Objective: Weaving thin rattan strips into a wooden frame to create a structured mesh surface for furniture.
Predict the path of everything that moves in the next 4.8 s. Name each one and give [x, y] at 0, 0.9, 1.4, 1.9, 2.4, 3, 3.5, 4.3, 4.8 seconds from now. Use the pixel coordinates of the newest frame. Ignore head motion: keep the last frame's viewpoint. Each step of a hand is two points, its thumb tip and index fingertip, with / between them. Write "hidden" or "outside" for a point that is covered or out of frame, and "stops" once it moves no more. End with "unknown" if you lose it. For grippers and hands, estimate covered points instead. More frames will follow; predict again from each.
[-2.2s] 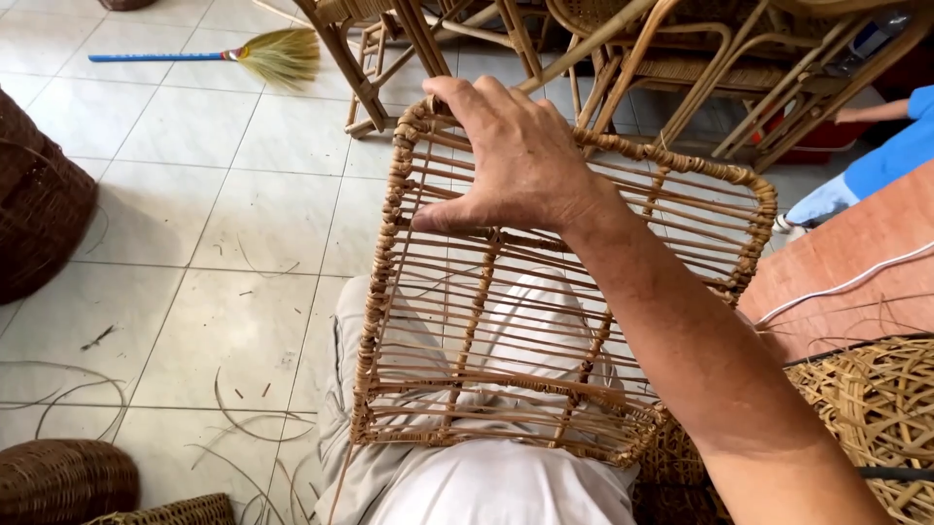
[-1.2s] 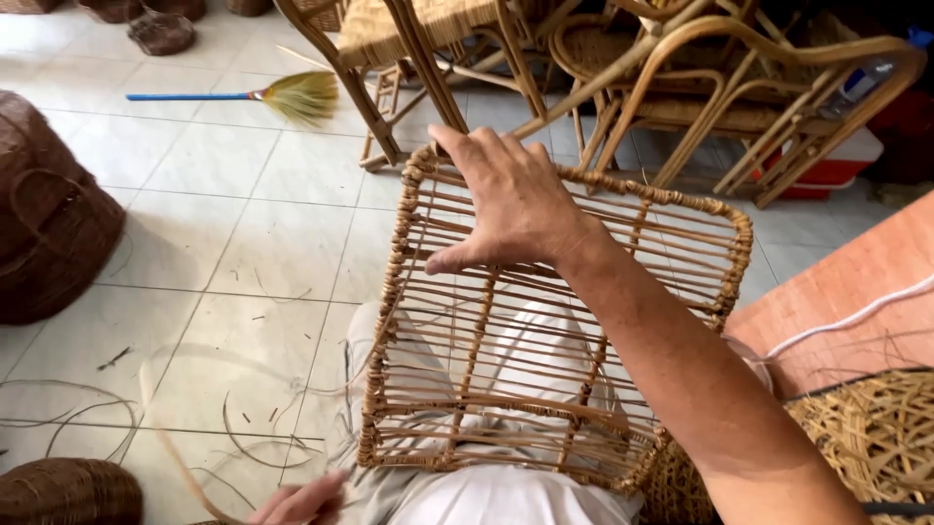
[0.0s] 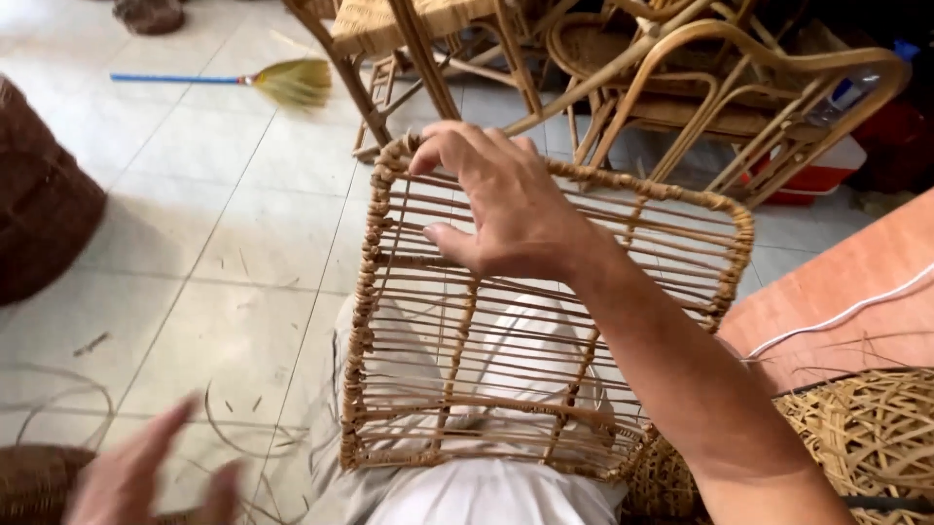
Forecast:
rectangular rattan frame: [528, 314] [509, 308] [512, 308] [511, 312] [509, 311] [509, 320] [519, 319] [517, 321] [510, 324]
long thin rattan strip: [394, 255] [353, 343] [384, 368] [379, 397] [408, 370] [462, 338] [386, 366] [511, 226] [409, 224]
left hand: [261, 451]/[214, 387] [340, 396]/[333, 372] [379, 437]/[383, 406] [370, 477]/[379, 457] outside/[405, 512] [426, 426]/[439, 404] outside [358, 288]/[356, 273] [435, 126]/[429, 129]
right hand: [436, 226]/[420, 175] [385, 281]/[387, 220] [389, 290]/[393, 216] [376, 291]/[390, 202] [406, 284]/[388, 220] [380, 305]/[404, 216] [385, 308]/[413, 222] [392, 265]/[403, 242] [393, 245]/[399, 237]

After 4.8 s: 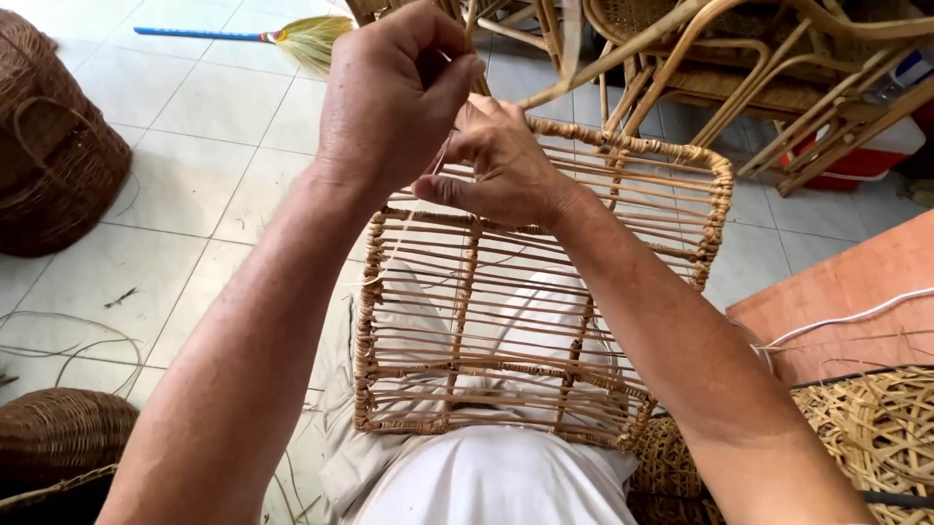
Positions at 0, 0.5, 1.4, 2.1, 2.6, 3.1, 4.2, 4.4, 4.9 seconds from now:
long thin rattan strip: [435, 168] [432, 179] [430, 143] [404, 199] [340, 265] [401, 200] [421, 153] [418, 172] [378, 255]
left hand: [471, 61]/[465, 63] [413, 292]/[396, 243] [411, 223]/[411, 208] [229, 430]/[236, 418] [297, 337]/[303, 314] [373, 254]/[374, 228] [406, 214]/[413, 197] [420, 229]/[427, 219] [285, 400]/[279, 384]
right hand: [417, 188]/[422, 183] [428, 170]/[439, 192] [410, 173]/[400, 174] [428, 157]/[417, 167] [416, 180]/[406, 176] [410, 168]/[425, 178] [402, 178]/[413, 183] [410, 186]/[412, 180] [411, 169]/[437, 178]

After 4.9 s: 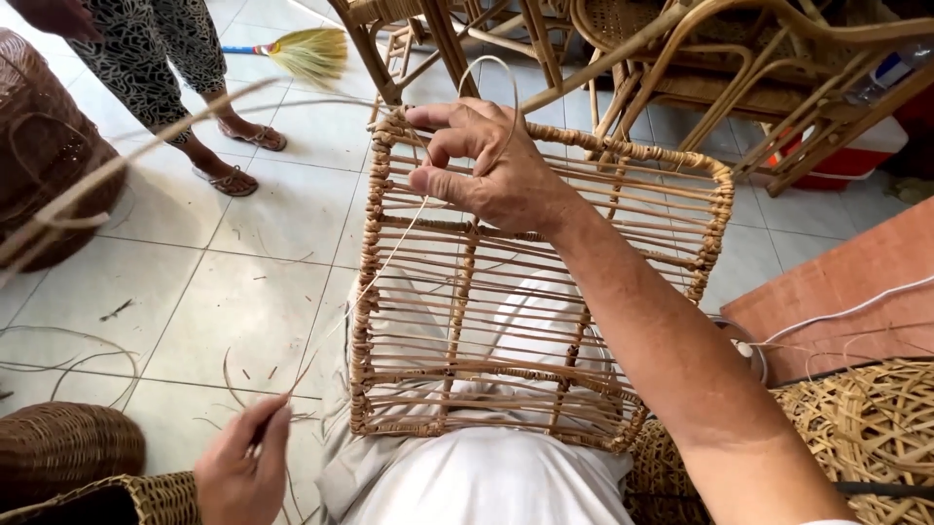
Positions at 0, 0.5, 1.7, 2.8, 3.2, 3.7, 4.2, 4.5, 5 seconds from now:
long thin rattan strip: [379, 270] [303, 220] [357, 265] [351, 184] [583, 206] [304, 235] [369, 225] [301, 216] [268, 232]
left hand: [289, 416]/[283, 399] [295, 361]/[306, 341] [311, 451]/[318, 436] [387, 244]/[380, 225] [415, 127]/[403, 110] [359, 310]/[354, 289] [420, 311]/[412, 308] [390, 289]/[378, 277] [365, 279]/[346, 265]
right hand: [411, 187]/[436, 194] [433, 166]/[424, 193] [415, 185]/[420, 196] [450, 231]/[442, 212] [444, 209]/[435, 204] [476, 220]/[468, 215] [445, 263]/[457, 216] [432, 251]/[453, 210] [447, 229]/[453, 213]

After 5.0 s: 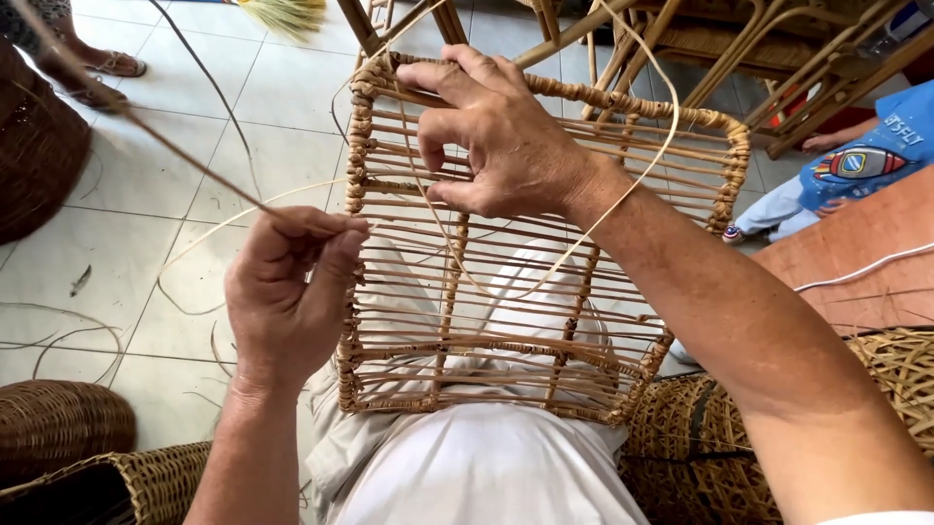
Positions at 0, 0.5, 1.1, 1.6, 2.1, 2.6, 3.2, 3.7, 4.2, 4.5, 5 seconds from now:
rectangular rattan frame: [525, 245] [529, 245] [528, 245] [522, 240] [529, 243] [536, 241] [534, 240] [529, 241] [493, 260] [487, 279] [486, 266]
long thin rattan strip: [241, 193] [153, 230] [206, 96] [128, 276] [176, 270] [197, 237] [205, 229] [243, 249] [284, 101] [339, 100] [349, 128]
left hand: [353, 245]/[332, 229] [298, 253]/[266, 238] [265, 145]/[255, 142] [188, 312]/[177, 296] [301, 316]/[289, 292] [320, 242]/[295, 222] [398, 172]/[393, 165] [414, 179]/[405, 181] [396, 153]/[396, 157] [394, 167]/[392, 171] [395, 161]/[395, 165]
right hand: [443, 189]/[449, 170] [443, 194]/[451, 174] [441, 201]/[450, 174] [439, 197]/[446, 169] [427, 207]/[414, 147] [405, 199]/[422, 144] [453, 194]/[457, 184] [469, 178]/[449, 170] [420, 148]/[410, 157] [421, 164]/[411, 175] [432, 186]/[432, 194]

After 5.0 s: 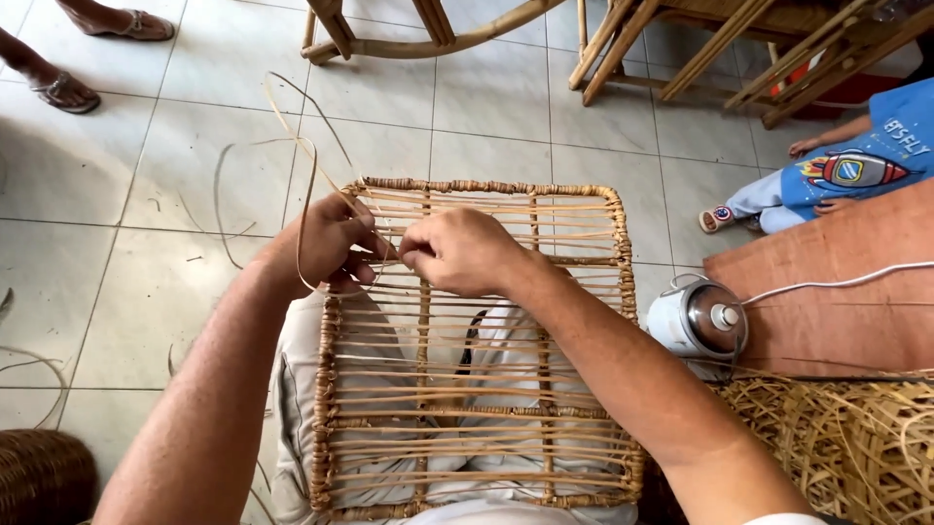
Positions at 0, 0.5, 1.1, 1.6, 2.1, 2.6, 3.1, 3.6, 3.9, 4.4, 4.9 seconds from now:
long thin rattan strip: [309, 190] [316, 177] [358, 206] [358, 220] [350, 220] [340, 219] [311, 213] [372, 232] [355, 230] stops
left hand: [368, 218]/[367, 220] [365, 215]/[363, 217] [370, 275]/[370, 248] [362, 302]/[361, 297] [369, 273]/[373, 285] [357, 294]/[357, 285] [365, 243]/[374, 239] [385, 250]/[392, 251] [335, 268]/[332, 257] [327, 303]/[323, 306] [384, 291]/[382, 294]
right hand: [413, 256]/[414, 262] [396, 256]/[409, 262] [405, 262]/[408, 270] [409, 275]/[411, 275] [410, 277]/[409, 273] [400, 269]/[408, 272] [396, 268]/[408, 270] [417, 278]/[414, 273] stops

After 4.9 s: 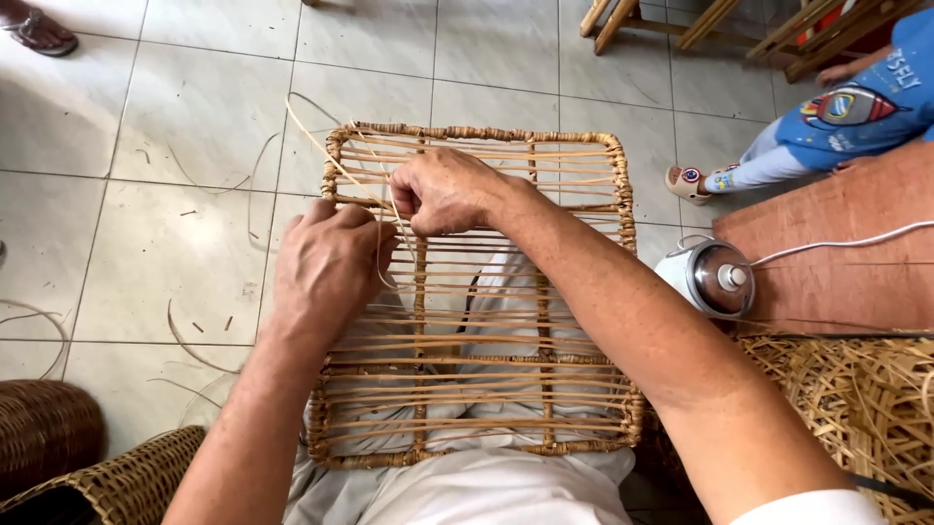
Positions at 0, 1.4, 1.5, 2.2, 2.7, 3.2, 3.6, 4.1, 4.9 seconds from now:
long thin rattan strip: [358, 182] [365, 185] [365, 185] [374, 191] [397, 268] [411, 276] [420, 247] [420, 242] [378, 206]
left hand: [384, 241]/[383, 244] [400, 233]/[390, 233] [404, 229]/[391, 234] [428, 238]/[413, 235] [436, 323]/[422, 330] [464, 394]/[461, 376] [420, 335]/[414, 325] [345, 274]/[349, 249] [407, 253]/[398, 257]
right hand: [425, 223]/[413, 221] [418, 227]/[415, 223] [420, 228]/[415, 223] [417, 229]/[413, 221] [451, 219]/[432, 202] [441, 336]/[454, 336] [464, 299]/[466, 298] [476, 290]/[476, 287] [445, 216]/[446, 214]

